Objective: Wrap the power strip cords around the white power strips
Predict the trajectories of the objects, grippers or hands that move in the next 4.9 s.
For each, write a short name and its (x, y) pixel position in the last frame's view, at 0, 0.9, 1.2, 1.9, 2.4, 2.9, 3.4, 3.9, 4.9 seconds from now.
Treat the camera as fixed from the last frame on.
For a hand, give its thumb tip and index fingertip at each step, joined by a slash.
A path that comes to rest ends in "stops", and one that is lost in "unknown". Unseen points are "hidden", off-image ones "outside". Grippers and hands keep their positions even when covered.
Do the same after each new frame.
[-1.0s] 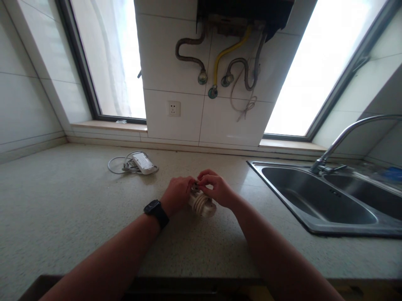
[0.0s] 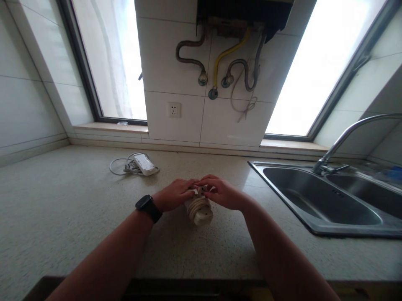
cream power strip with red switch and wrapped cord: (199, 208) (202, 196) (201, 193) (201, 192) (203, 190) (209, 189) (201, 186) (191, 171) (198, 174)
left hand: (196, 192)/(202, 185) (201, 214)/(204, 178) (200, 210)/(204, 173) (198, 202)/(199, 184) (207, 204)/(203, 180) (217, 208)/(207, 182) (207, 195)/(198, 182) (195, 185)/(187, 173) (202, 181)/(193, 161)
right hand: (205, 194)/(196, 187) (204, 184)/(202, 181) (205, 181)/(201, 176) (206, 175)/(205, 169) (213, 171)/(212, 166) (220, 168)/(218, 162) (204, 182)/(201, 179) (197, 183)/(194, 178) (205, 173)/(211, 162)

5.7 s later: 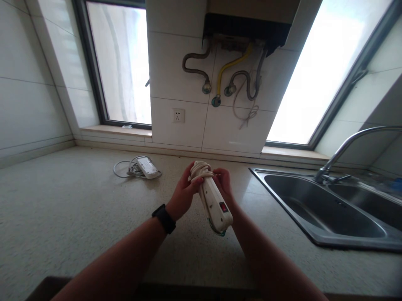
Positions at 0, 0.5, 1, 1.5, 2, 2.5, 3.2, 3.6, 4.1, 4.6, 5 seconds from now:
cream power strip with red switch and wrapped cord: (211, 197) (208, 209) (207, 209) (204, 211) (199, 203) (194, 202) (199, 200) (198, 198) (204, 197) (203, 198) (196, 199)
left hand: (202, 178)/(199, 163) (200, 181)/(197, 167) (195, 178)/(198, 165) (197, 181)/(200, 169) (192, 171)/(202, 172) (189, 170)/(203, 176) (194, 176)/(201, 167) (191, 176)/(194, 164) (198, 184)/(194, 165) (198, 179)/(196, 167) (195, 178)/(199, 170)
right hand: (213, 177)/(213, 172) (211, 180)/(206, 170) (209, 182)/(203, 170) (211, 181)/(202, 173) (209, 178)/(205, 168) (208, 181)/(206, 172) (208, 183)/(207, 169) (207, 184)/(207, 172) (214, 178)/(213, 171) (212, 179)/(215, 178) (210, 181)/(209, 176)

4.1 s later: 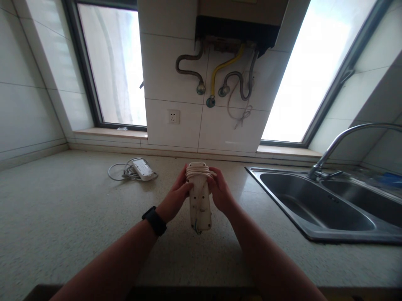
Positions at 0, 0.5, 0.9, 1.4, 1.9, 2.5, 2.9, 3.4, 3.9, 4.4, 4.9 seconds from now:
cream power strip with red switch and wrapped cord: (199, 197) (198, 198) (191, 199) (195, 197) (184, 187) (191, 184) (195, 180) (200, 198) (198, 207) (199, 208) (247, 175)
left hand: (193, 184)/(188, 165) (192, 179)/(191, 168) (189, 179)/(194, 170) (190, 176)/(190, 167) (175, 170)/(174, 167) (190, 177)/(189, 169) (198, 183)/(201, 177) (202, 196)/(204, 193) (201, 213)/(208, 192) (199, 192)/(199, 177) (186, 183)/(187, 178)
right hand: (209, 178)/(207, 171) (207, 179)/(210, 178) (205, 181)/(204, 176) (206, 179)/(201, 173) (189, 195)/(193, 176) (196, 186)/(192, 183) (201, 182)/(195, 180) (223, 178)/(217, 168) (217, 219)/(205, 197) (218, 215)/(203, 186) (248, 173)/(256, 171)

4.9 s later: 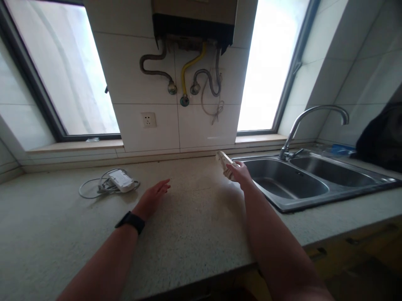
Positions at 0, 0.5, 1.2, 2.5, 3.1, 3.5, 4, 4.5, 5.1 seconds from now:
left hand: (167, 185)/(170, 180) (171, 191)/(174, 189) (172, 193)/(175, 191) stops
right hand: (227, 163)/(234, 160) (237, 162)/(241, 166) (230, 166)/(235, 165) (228, 173)/(238, 161) (252, 165)/(250, 166) unknown

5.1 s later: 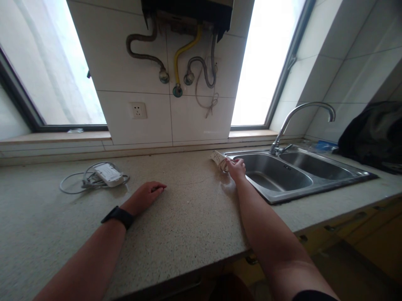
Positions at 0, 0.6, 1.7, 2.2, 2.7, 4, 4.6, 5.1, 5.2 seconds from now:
white power strip with blue sockets and cord: (109, 174) (109, 174) hidden hidden (175, 184) (150, 166) (124, 167) (138, 172) (139, 173)
right hand: (227, 159)/(235, 161) (194, 163)/(190, 161) (171, 178)/(173, 174) (172, 177)/(174, 174) (183, 165)/(182, 162) (196, 162)/(193, 165) (197, 160)/(198, 166) (176, 171)/(177, 160) (163, 190)/(164, 176)

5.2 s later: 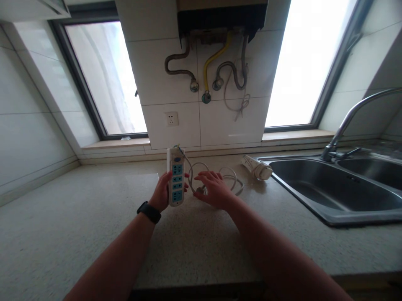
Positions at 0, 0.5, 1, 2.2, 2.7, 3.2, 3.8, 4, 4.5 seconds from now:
white power strip with blue sockets and cord: (177, 176) (161, 176) (163, 187) (160, 191) stops
left hand: (171, 171)/(185, 174) (159, 168)/(167, 168) (165, 179)/(163, 182) (142, 172)/(141, 169) (203, 199)/(203, 190) (197, 187)/(195, 182) (193, 177)/(196, 176) (192, 176)/(195, 175) (174, 169)/(177, 167)
right hand: (197, 194)/(196, 180) (204, 184)/(206, 182) (206, 176)/(206, 178) (231, 163)/(230, 160) (229, 174)/(232, 163) (218, 180)/(214, 176) (206, 178)/(203, 172) (196, 182)/(197, 173) (215, 173)/(212, 164)

